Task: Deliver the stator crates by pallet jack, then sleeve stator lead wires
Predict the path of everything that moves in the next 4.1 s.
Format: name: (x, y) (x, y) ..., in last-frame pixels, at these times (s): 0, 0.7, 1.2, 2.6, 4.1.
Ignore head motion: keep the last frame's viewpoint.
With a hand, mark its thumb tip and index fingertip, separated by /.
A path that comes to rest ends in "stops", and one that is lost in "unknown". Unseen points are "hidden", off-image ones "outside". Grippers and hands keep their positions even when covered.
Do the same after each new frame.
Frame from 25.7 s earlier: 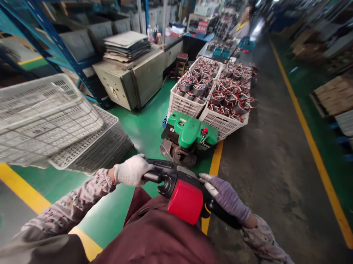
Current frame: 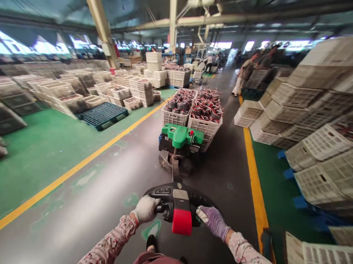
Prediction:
green electric pallet jack: (179, 140) (180, 140) (182, 139) (179, 127) (187, 100)
pallet load of white stator crates: (194, 109) (194, 108) (195, 110) (191, 100) (196, 81)
left hand: (156, 211)/(159, 208) (155, 212)/(157, 211) (156, 200)/(158, 196) (156, 171)/(159, 170) (169, 120)/(171, 121)
right hand: (197, 208)/(197, 215) (196, 208)/(200, 221) (199, 206)/(198, 198) (189, 167)/(191, 177) (192, 119)/(192, 125)

